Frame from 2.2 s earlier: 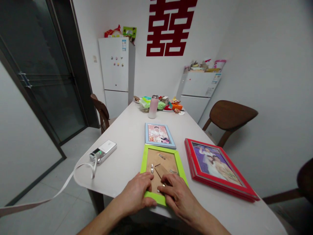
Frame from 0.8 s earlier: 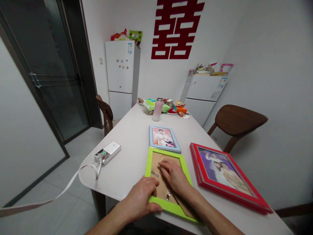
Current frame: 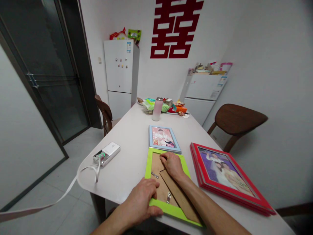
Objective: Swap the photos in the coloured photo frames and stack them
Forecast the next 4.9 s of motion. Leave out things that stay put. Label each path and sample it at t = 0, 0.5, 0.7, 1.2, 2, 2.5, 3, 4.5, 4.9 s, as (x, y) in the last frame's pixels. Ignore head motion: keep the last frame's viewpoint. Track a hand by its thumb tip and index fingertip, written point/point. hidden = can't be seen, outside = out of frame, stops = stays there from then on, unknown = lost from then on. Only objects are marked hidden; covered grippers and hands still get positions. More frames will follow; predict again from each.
lime green photo frame: (169, 181) (168, 181) (170, 182) (191, 174) (226, 165) (225, 167) stops
light blue photo frame: (163, 138) (163, 138) (163, 138) (163, 138) (163, 138) (166, 136) (168, 164) (163, 166) (165, 176)
brown backing board with stand: hidden hidden hidden hidden hidden hidden hidden (172, 168) (168, 176)
pink portrait photo with cream paper back: (163, 138) (163, 138) (163, 138) (163, 138) (163, 138) (166, 135) (168, 163) hidden hidden
left hand: (162, 219)/(159, 202) (164, 222)/(161, 202) (165, 223)/(163, 201) (190, 213)/(184, 202) (213, 176)/(212, 163) (174, 151)/(171, 144) (176, 203)/(172, 183) unknown
right hand: (163, 156)/(161, 157) (166, 154)/(164, 156) (178, 160)/(175, 160) (187, 179)/(177, 175) (245, 164)/(243, 160) (214, 180)/(206, 169) (193, 187)/(188, 174) (172, 187)/(171, 173) (174, 196)/(170, 182)

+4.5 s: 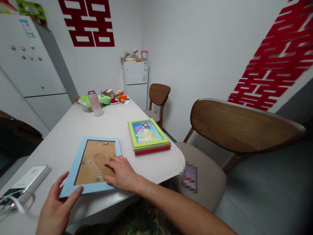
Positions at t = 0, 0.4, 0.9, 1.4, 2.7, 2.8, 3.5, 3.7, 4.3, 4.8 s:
light blue photo frame: (95, 163) (102, 170) (106, 171) (103, 170) (102, 173) (101, 178) (107, 171) (107, 171) (95, 174) (107, 174)
brown backing board with stand: (95, 163) (86, 173) (80, 178) (76, 177) (73, 181) (59, 180) (38, 199) (43, 197) outside outside
pink portrait photo with cream paper back: hidden hidden hidden hidden hidden hidden (108, 170) (108, 170) (107, 165) (77, 181)
right hand: (103, 178)/(103, 165) (110, 183)/(106, 173) (117, 159)/(116, 163) (94, 173)/(94, 174) (109, 176)/(104, 168) (104, 172)/(100, 164) (123, 165)/(123, 156) (123, 164)/(123, 153) (106, 161)/(117, 142) (125, 163)/(127, 153)

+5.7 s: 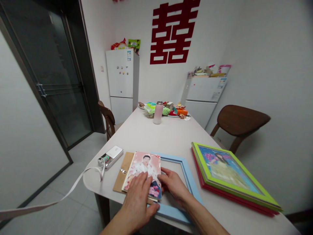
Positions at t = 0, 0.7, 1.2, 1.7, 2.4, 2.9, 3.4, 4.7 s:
brown backing board with stand: (128, 172) (128, 172) (128, 172) (128, 172) (130, 167) (163, 175) (173, 179) (170, 179)
pink portrait photo with cream paper back: (144, 174) (176, 177) (174, 181) (172, 183) (173, 184) (173, 184) hidden hidden
left hand: (155, 205)/(153, 178) (159, 178)/(154, 165) (164, 202)/(164, 185) (168, 200)/(167, 189) (125, 189)/(126, 173) (157, 197)/(158, 180) (164, 203)/(165, 189) (167, 219)/(163, 199)
right hand: (157, 175)/(154, 167) (185, 172)/(184, 161) (183, 173)/(179, 163) (182, 177)/(184, 166) (140, 181)/(137, 166) (181, 195)/(175, 181) (188, 208)/(180, 191) (183, 180)/(180, 180)

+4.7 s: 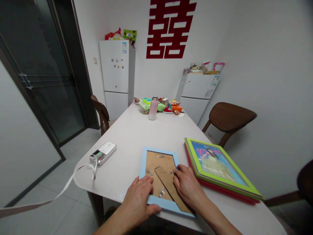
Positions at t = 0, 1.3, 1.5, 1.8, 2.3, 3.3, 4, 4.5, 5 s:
lime green photo frame: (216, 164) (216, 164) (216, 164) (216, 164) (216, 164) (216, 164) (216, 164) (178, 152) (161, 136)
light blue photo frame: (162, 177) (162, 177) (163, 178) (163, 178) (163, 178) (251, 157) (242, 159) (188, 139) (168, 136)
stacked red photo frames: (216, 176) (216, 176) (216, 176) (216, 176) (216, 176) (216, 176) (216, 176) (179, 159) (171, 152)
pink portrait photo with cream paper back: hidden hidden hidden hidden hidden hidden (266, 158) (202, 135) (178, 136)
left hand: (159, 213)/(155, 194) (158, 213)/(156, 196) (158, 214)/(154, 195) (157, 214)/(155, 194) (156, 213)/(155, 185) (187, 156)/(180, 147) (204, 166)/(201, 160) (166, 145)/(165, 145) (142, 134)/(140, 133)
right hand: (175, 175)/(173, 175) (150, 179)/(148, 178) (161, 164)/(157, 160) (161, 157)/(157, 157) (159, 153)/(159, 155) (219, 156)/(212, 151) (238, 161)/(231, 166) (191, 148)/(186, 149) (181, 137)/(183, 133)

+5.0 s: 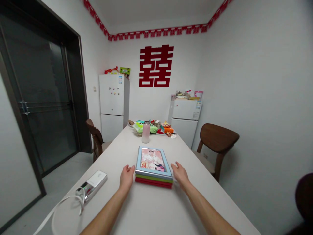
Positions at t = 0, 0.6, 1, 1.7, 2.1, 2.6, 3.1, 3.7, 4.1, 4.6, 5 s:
light blue photo frame: (153, 161) (153, 161) (153, 161) (152, 161) (158, 180) outside (159, 228) (157, 221) stops
brown backing board with stand: hidden hidden hidden hidden hidden outside (159, 227) (157, 219) (157, 218) (156, 216) (156, 220)
pink portrait photo with cream paper back: (153, 160) (153, 160) (153, 160) (151, 161) (158, 181) hidden hidden hidden hidden hidden hidden
left hand: (134, 162)/(133, 160) (168, 162)/(155, 137) (140, 136)/(156, 158) (146, 171)/(150, 180) (156, 187)/(157, 183) outside outside outside outside outside outside
right hand: (172, 163)/(174, 159) (167, 166)/(170, 140) (182, 142)/(176, 162) (156, 180)/(153, 174) (164, 187)/(163, 176) (201, 215)/(184, 200) (176, 214)/(172, 203) (175, 210)/(170, 204) (163, 211)/(158, 205) (141, 210)/(140, 213) (150, 194)/(148, 194)

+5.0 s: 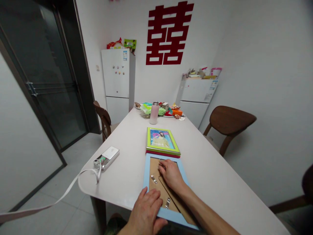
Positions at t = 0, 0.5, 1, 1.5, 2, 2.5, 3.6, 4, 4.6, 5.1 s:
light blue photo frame: (168, 187) (167, 186) (168, 185) (168, 188) (169, 186) (172, 187) (175, 190) stops
brown backing board with stand: (167, 185) (167, 185) (168, 183) (168, 182) (134, 174) (132, 175) (128, 175) stops
pink portrait photo with cream paper back: hidden hidden hidden hidden (169, 184) (171, 186) (144, 178) (145, 179) (147, 173) (176, 182)
left hand: (167, 223)/(165, 202) (167, 222)/(165, 202) (165, 221)/(165, 203) (157, 196)/(153, 177) (127, 173)/(125, 166) (120, 172)/(119, 163) (132, 186)/(130, 174) (132, 189)/(128, 176) (148, 194)/(153, 175) (155, 184)/(152, 170)
right hand: (160, 166)/(158, 166) (163, 169)/(159, 164) (168, 201)/(164, 196) (173, 189)/(168, 178) (183, 182)/(183, 172) (189, 181)/(188, 168) (192, 182)/(192, 174) (189, 181)/(190, 173) (159, 169)/(155, 162) (185, 173)/(181, 164)

